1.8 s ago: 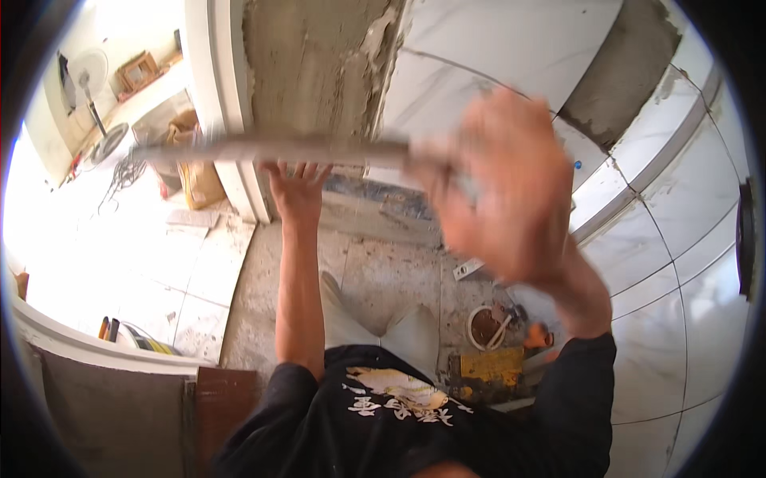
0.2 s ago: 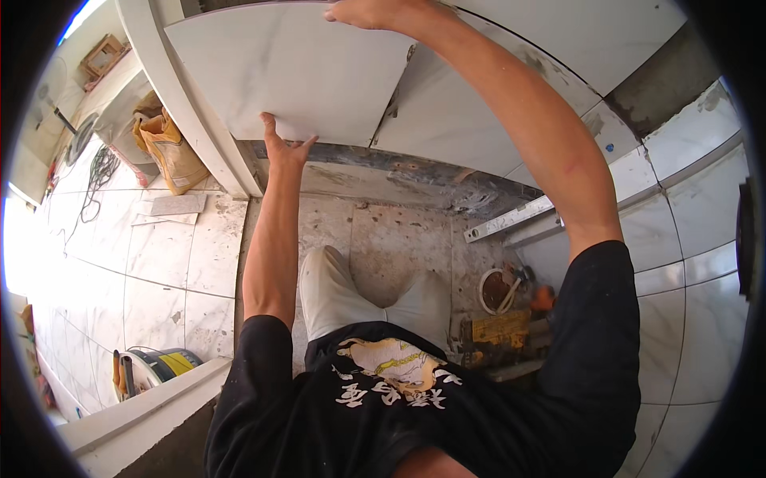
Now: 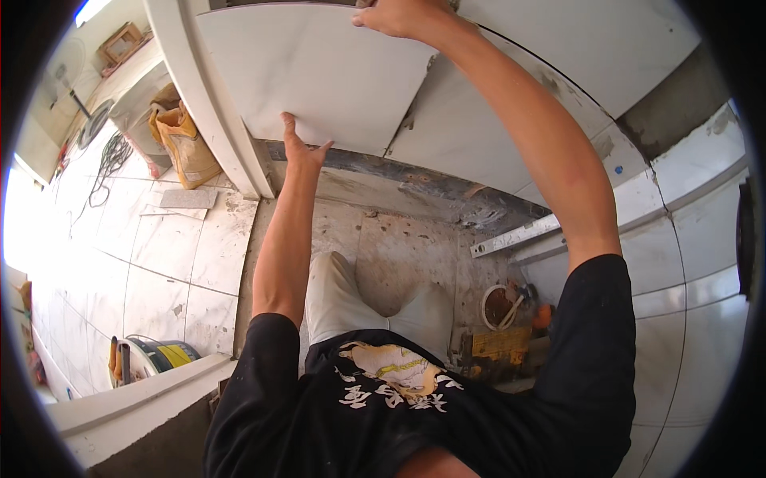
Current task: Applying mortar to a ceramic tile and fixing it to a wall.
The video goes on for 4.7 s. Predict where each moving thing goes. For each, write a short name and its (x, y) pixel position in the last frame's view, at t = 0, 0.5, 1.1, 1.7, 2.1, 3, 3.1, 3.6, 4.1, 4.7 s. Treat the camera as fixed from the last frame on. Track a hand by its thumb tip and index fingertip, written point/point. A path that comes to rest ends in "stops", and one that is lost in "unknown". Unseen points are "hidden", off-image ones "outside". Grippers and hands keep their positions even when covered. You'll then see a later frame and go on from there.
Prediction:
white marble-pattern ceramic tile: (321, 76) (326, 69) (335, 63) (335, 62) (344, 60) (341, 59) (332, 58) (341, 51) (339, 68) (338, 78)
left hand: (282, 111)/(293, 121) (287, 104)/(301, 116) (296, 100)/(307, 110) (340, 27)/outside (320, 27)/outside (265, 14)/outside (263, 15)/outside (269, 17)/outside (291, 44)/(243, 30) (307, 70)/(240, 78)
right hand: (374, 18)/(376, 12) (372, 10)/(378, 0) outside outside outside outside (432, 0)/outside (450, 56)/(466, 53) (468, 324)/(471, 322) (489, 186)/(492, 186)

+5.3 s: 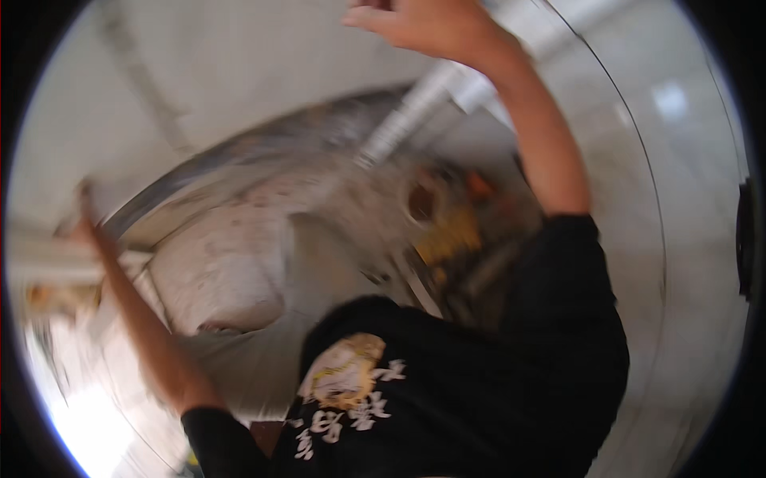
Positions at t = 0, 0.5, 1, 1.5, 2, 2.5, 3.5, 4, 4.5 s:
white marble-pattern ceramic tile: (78, 125) (53, 170) stops
left hand: (103, 204)/(90, 187) (77, 224)/(57, 203) (74, 244)/(57, 246) (96, 194)/(67, 229) (98, 231)/(92, 216) (76, 282)/(71, 281) unknown
right hand: (357, 29)/(374, 20) (414, 204)/(418, 205) (414, 196)/(420, 194) (377, 199)/(376, 190) (72, 230)/(74, 217) unknown

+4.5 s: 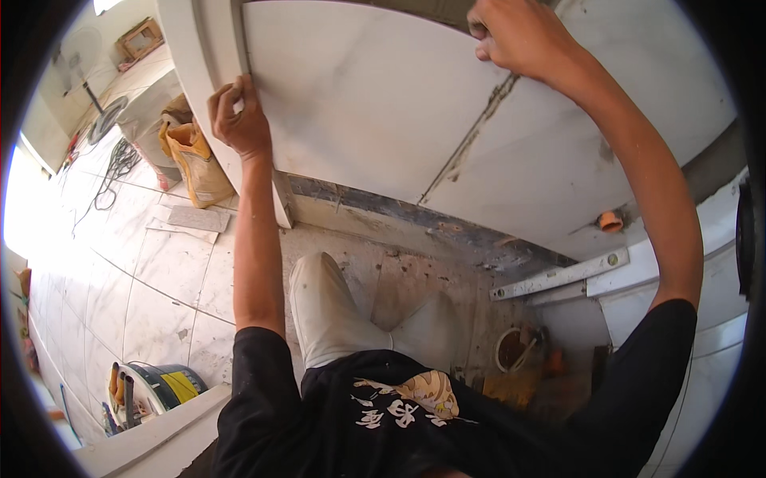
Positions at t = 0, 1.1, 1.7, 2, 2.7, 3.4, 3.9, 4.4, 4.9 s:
aluminium spirit level: (563, 276) (563, 276) (563, 276) (563, 276) (563, 276) (563, 276) (563, 276) (563, 276) (566, 254)
left hand: (245, 78)/(243, 83) (218, 88)/(212, 91) (267, 173)/(274, 172) (247, 169)/(254, 167) (258, 165)/(263, 165) (291, 126)/(284, 119) (415, 150)/(365, 92) (359, 110)/(296, 98) (341, 180)/(325, 174)
right hand: (485, 44)/(495, 38) (455, 19)/(454, 17) (475, 40)/(482, 37) (461, 32)/(465, 27) (477, 27)/(480, 29) (471, 5)/(478, 9) (487, 333)/(490, 336) (475, 365)/(477, 366) (548, 248)/(553, 253)

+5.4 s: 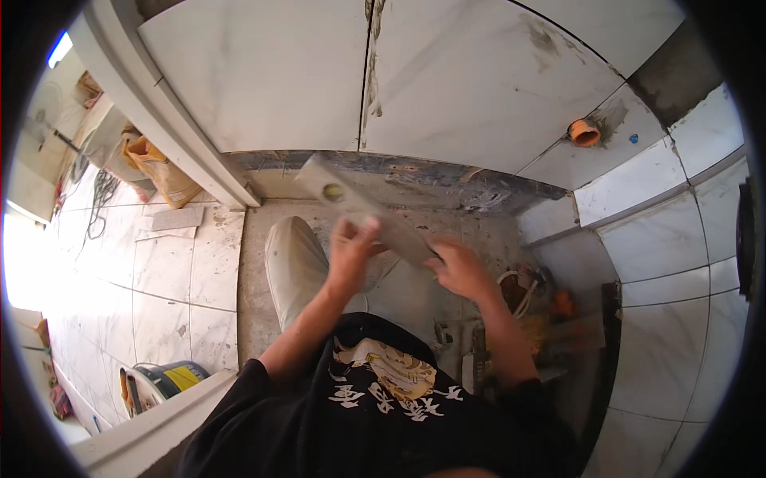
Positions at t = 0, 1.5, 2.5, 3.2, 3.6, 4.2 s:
aluminium spirit level: (389, 229) (360, 145) (532, 202) (504, 186) stops
rubber mallet with wooden handle: (530, 290) (530, 290) (530, 290) (551, 306) (564, 315) (353, 273)
left hand: (391, 238)/(380, 214) (290, 146)/(294, 146) (528, 170)/(513, 156) (371, 247)/(366, 244) (219, 124)/(210, 119) (194, 88)/(174, 57)
right hand: (430, 258)/(428, 237) (490, 175)/(485, 174) (487, 341)/(486, 342) (497, 294)/(506, 295) (551, 313)/(558, 311) (359, 285)/(350, 274)

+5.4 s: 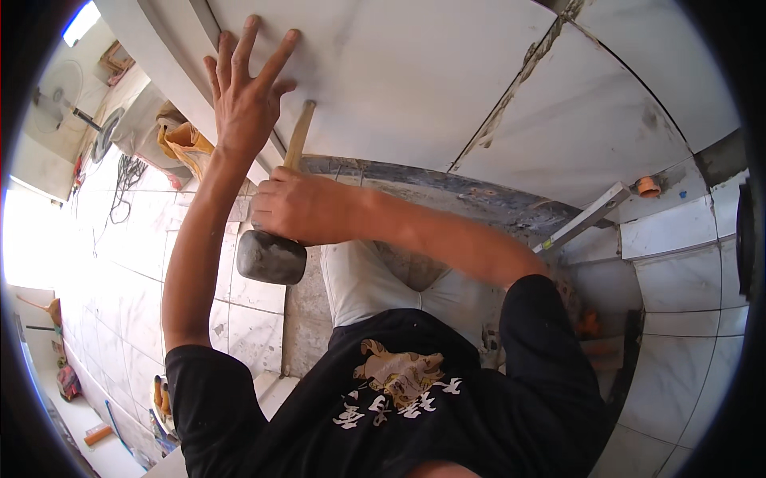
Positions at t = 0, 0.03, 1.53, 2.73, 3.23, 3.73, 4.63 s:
rubber mallet with wooden handle: (284, 197) (287, 197) (313, 158) (220, 192) (316, 252) (290, 182) (320, 213)
left hand: (289, 79)/(302, 37) (293, 77)/(304, 35) (410, 101)/(319, 78) (406, 105)/(310, 87) (289, 56)/(272, 43) (294, 30)/(281, 31) (337, 55)/(315, 60)
right hand: (278, 230)/(280, 226) (282, 227)/(284, 223) (287, 206)/(297, 201) (229, 214)/(227, 215) (307, 271)/(308, 273) (280, 223)/(278, 222) (309, 246)/(313, 245)

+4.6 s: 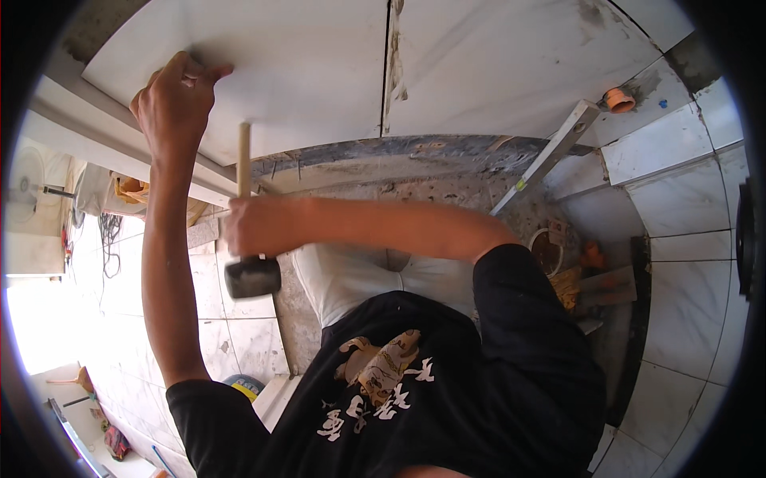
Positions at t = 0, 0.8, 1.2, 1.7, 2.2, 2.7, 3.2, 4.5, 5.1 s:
rubber mallet with wooden handle: (248, 217) (360, 250) (356, 256) (205, 233) (469, 263) (482, 272) (475, 276) (471, 275) (485, 288)
thin spacer stick: hidden hidden hidden hidden hidden hidden (104, 116) (108, 95) hidden
left hand: (217, 65)/(199, 77) (373, 10)/outside (305, 117)/(232, 107) (315, 158)/(250, 151) (292, 275)/(290, 273) (315, 258)/(316, 257) (98, 141)/(94, 141) (105, 108)/(101, 106) (137, 88)/(142, 71)
right hand: (253, 250)/(255, 249) (356, 279)/(356, 281) (353, 289)/(352, 287) (222, 256)/(206, 255) (470, 269)/(463, 260) (478, 280)/(475, 270) (477, 287)/(475, 278) (475, 288)/(474, 280) (483, 291)/(483, 288)

